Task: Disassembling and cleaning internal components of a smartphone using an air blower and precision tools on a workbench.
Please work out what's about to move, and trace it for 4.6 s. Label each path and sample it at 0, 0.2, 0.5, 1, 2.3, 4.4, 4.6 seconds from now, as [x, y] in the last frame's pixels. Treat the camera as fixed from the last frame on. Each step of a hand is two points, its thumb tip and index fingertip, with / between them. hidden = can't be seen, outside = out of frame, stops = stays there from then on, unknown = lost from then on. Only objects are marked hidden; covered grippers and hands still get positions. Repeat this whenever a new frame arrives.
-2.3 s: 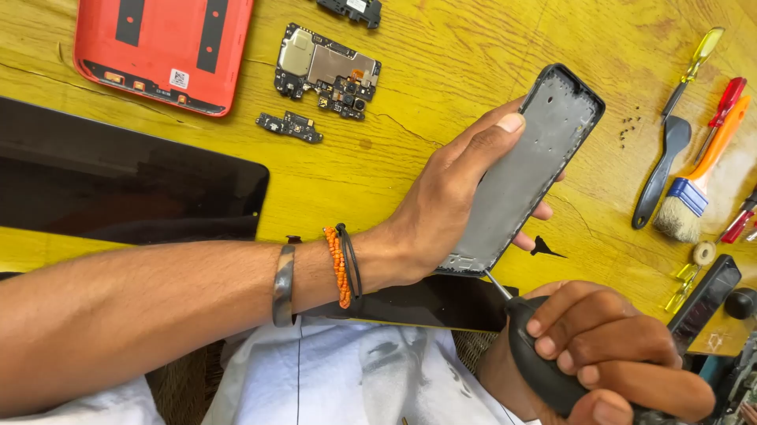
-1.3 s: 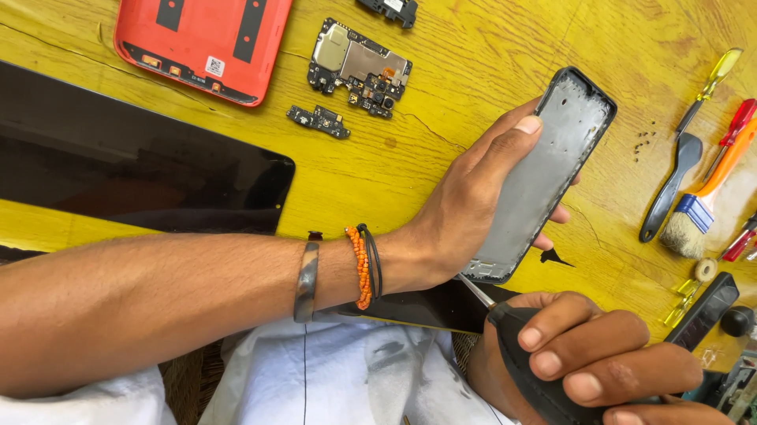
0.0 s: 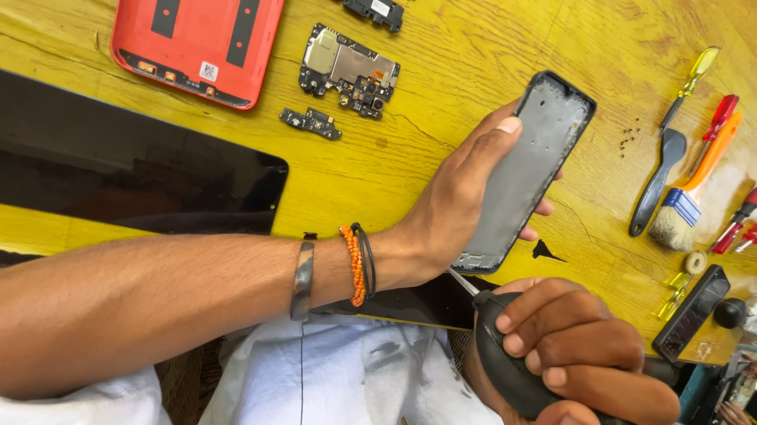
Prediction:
gray metal phone midframe: [523, 175] [519, 175] [519, 177] [515, 178] [513, 202] [516, 205] [537, 178]
black rubber air blower: [520, 368] [530, 358] [534, 362] [540, 360] outside hidden [737, 198]
left hand: [514, 124]/[542, 108] [510, 125]/[542, 117] [512, 124]/[546, 115] [511, 126]/[543, 113] [541, 141]/[570, 187] [550, 144]/[568, 205] [589, 142]/[603, 113]
right hand: [587, 414]/[569, 380] [594, 396]/[573, 366] [602, 410]/[586, 376] [597, 392]/[575, 360] outside unknown

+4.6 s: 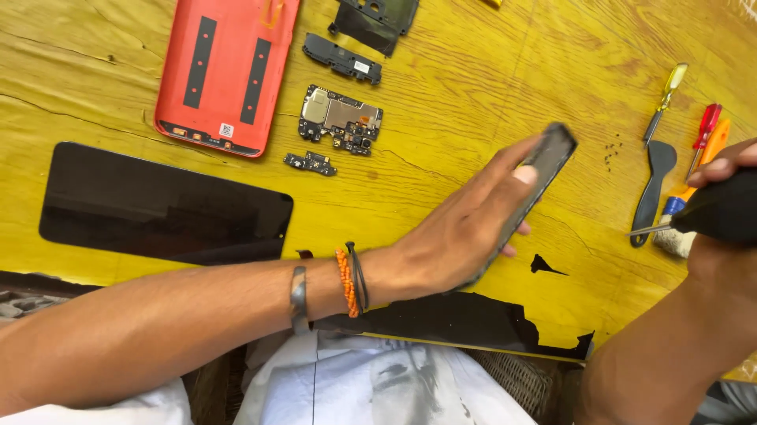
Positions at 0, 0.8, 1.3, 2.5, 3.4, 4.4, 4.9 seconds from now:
gray metal phone midframe: [520, 205] [444, 182] [444, 182] [444, 182] [490, 233] [496, 287] [480, 298]
black rubber air blower: [727, 210] [685, 222] [688, 231] [700, 238] outside [535, 297] [541, 286]
left hand: [532, 177]/[559, 148] [428, 90]/[418, 46] [322, 19]/[304, 18] [492, 224]/[504, 114] [590, 155]/[591, 145] [560, 202]/[538, 284] [531, 213]/[531, 287]
right hand: outside/[734, 165] [728, 193]/[702, 188] [735, 218]/[712, 198] [737, 219]/[721, 208] outside [500, 327]/[493, 330] [519, 330]/[511, 333]

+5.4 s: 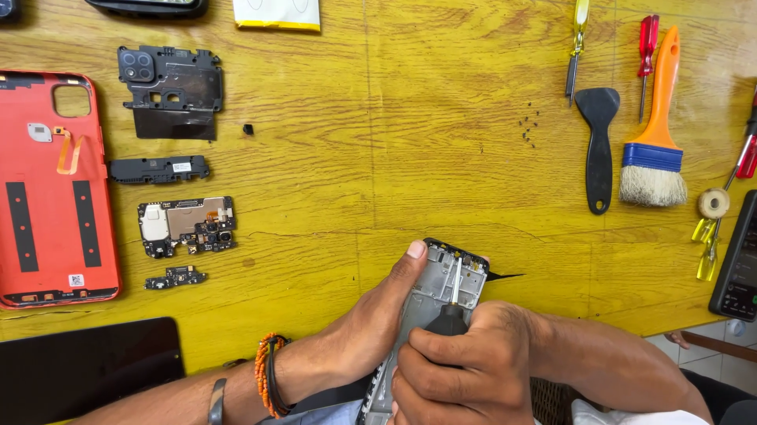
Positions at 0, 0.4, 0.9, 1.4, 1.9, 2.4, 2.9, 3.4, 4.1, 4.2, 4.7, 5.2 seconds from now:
gray metal phone midframe: [420, 326] [423, 331] [422, 333] [426, 338] [424, 339] [424, 337] [427, 340] [424, 339] [418, 316] [415, 305] [399, 292] [399, 292]
black rubber air blower: [448, 326] [449, 329] [450, 334] [457, 328] [458, 344] [457, 340] [459, 341] [592, 336] [596, 301] [581, 293] [570, 294] [521, 281]
left hand: [421, 242]/[459, 314] [427, 250]/[461, 324] [429, 247]/[461, 321] [430, 253]/[463, 327] [433, 251]/[457, 347] [428, 251]/[454, 342] [434, 257]/[448, 358] [414, 246]/[478, 326] [401, 230]/[477, 272] [391, 220]/[474, 251] [374, 210]/[458, 246] [373, 208]/[456, 248]
right hand: [396, 417]/[407, 380] [406, 413]/[432, 391] [409, 419]/[428, 392] [411, 414]/[451, 396] [438, 410]/[435, 397] [422, 416]/[420, 402] [431, 417]/[429, 406] [667, 368]/[620, 337] [660, 320]/[625, 282] [651, 313]/[614, 270] [635, 308]/[583, 270] [579, 290]/[559, 246]

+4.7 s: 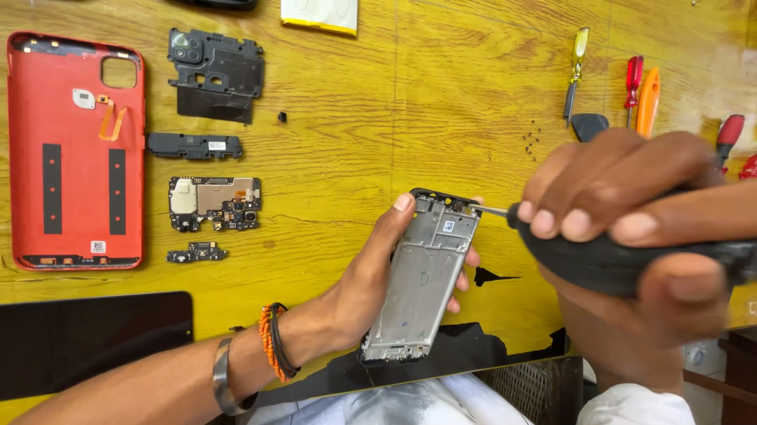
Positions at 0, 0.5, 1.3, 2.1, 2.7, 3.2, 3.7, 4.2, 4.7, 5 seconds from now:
gray metal phone midframe: [421, 276] [421, 277] [421, 285] [420, 285] [422, 289] [423, 297] [421, 297] [424, 297] [426, 303] [434, 308]
black rubber air blower: [603, 256] [565, 241] [557, 261] [578, 264] [598, 253] [601, 254] [591, 264] [564, 261] [553, 287] [629, 347]
left hand: [404, 199]/[475, 239] [402, 197]/[472, 241] [407, 200]/[473, 253] [407, 201]/[475, 251] [402, 194]/[480, 256] [400, 193]/[480, 198] [399, 194]/[479, 202] [408, 203]/[478, 211] [416, 213]/[479, 281] [428, 214]/[479, 257]
right hand: [661, 260]/[612, 238] [622, 241]/[596, 215] [586, 254]/[575, 233] [625, 252]/[598, 238] [659, 248]/[614, 235] [688, 253]/[631, 237] [666, 258]/[618, 245] [613, 272]/[592, 239] [576, 291]/[533, 272] [616, 371]/[554, 329]

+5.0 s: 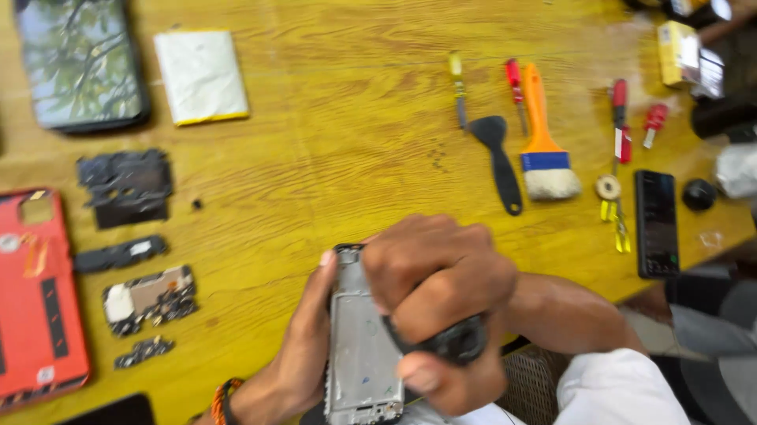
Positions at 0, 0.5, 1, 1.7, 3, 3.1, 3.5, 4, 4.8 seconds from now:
gray metal phone midframe: [362, 336] [341, 242] [343, 287] [353, 295] [354, 297] [355, 298] [355, 294] [354, 295] [349, 295]
black rubber air blower: [438, 336] [483, 350] [553, 312] [521, 216] [507, 270] [505, 266] [512, 272] [521, 301] [517, 323]
left hand: [333, 253]/[395, 277] [321, 242]/[371, 224] [296, 233]/[343, 198] [334, 267]/[326, 201] [349, 267]/[347, 196] [350, 283]/[348, 197] [373, 296]/[350, 196] [371, 297]/[349, 196] [362, 298]/[342, 196]
right hand: [401, 363]/[398, 336] [473, 373]/[417, 363] [527, 337]/[500, 323] [522, 241]/[515, 187] [521, 330]/[537, 237] [516, 323]/[537, 234] [513, 310]/[530, 249] [533, 339]/[553, 287] [537, 358]/[548, 302]

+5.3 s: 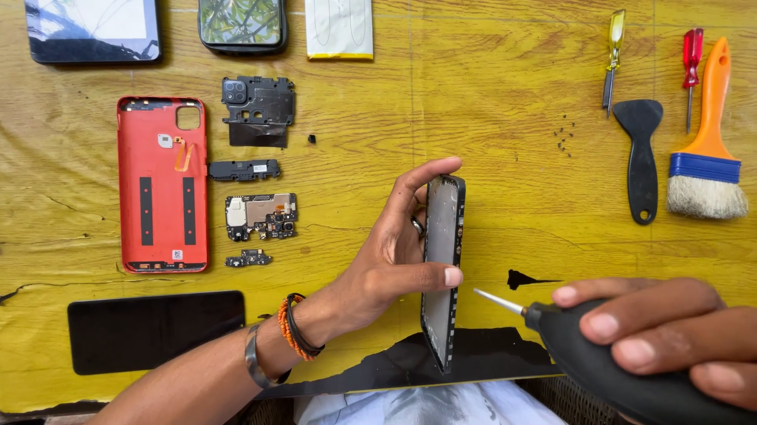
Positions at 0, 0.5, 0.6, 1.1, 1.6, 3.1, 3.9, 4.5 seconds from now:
gray metal phone midframe: [444, 268] [421, 248] [424, 256] [426, 263] [425, 265] [427, 273] [418, 264] [415, 261]
black rubber air blower: [639, 366] [621, 256] [602, 246] [583, 265] [564, 284] [568, 311] [591, 283] [547, 301]
left hand: [460, 275]/[458, 165] [404, 212]/[448, 153] [405, 200]/[457, 161] [414, 201]/[472, 177] [407, 195]/[472, 180] [417, 201]/[479, 192] [397, 186]/[464, 176] [390, 181]/[454, 173]
right hand: [637, 413]/[689, 359] [582, 324]/[695, 239] [569, 305]/[669, 227] [538, 309]/[645, 258] [523, 339]/[613, 249] [534, 332]/[573, 284] [573, 342]/[626, 248] [546, 327]/[561, 276]

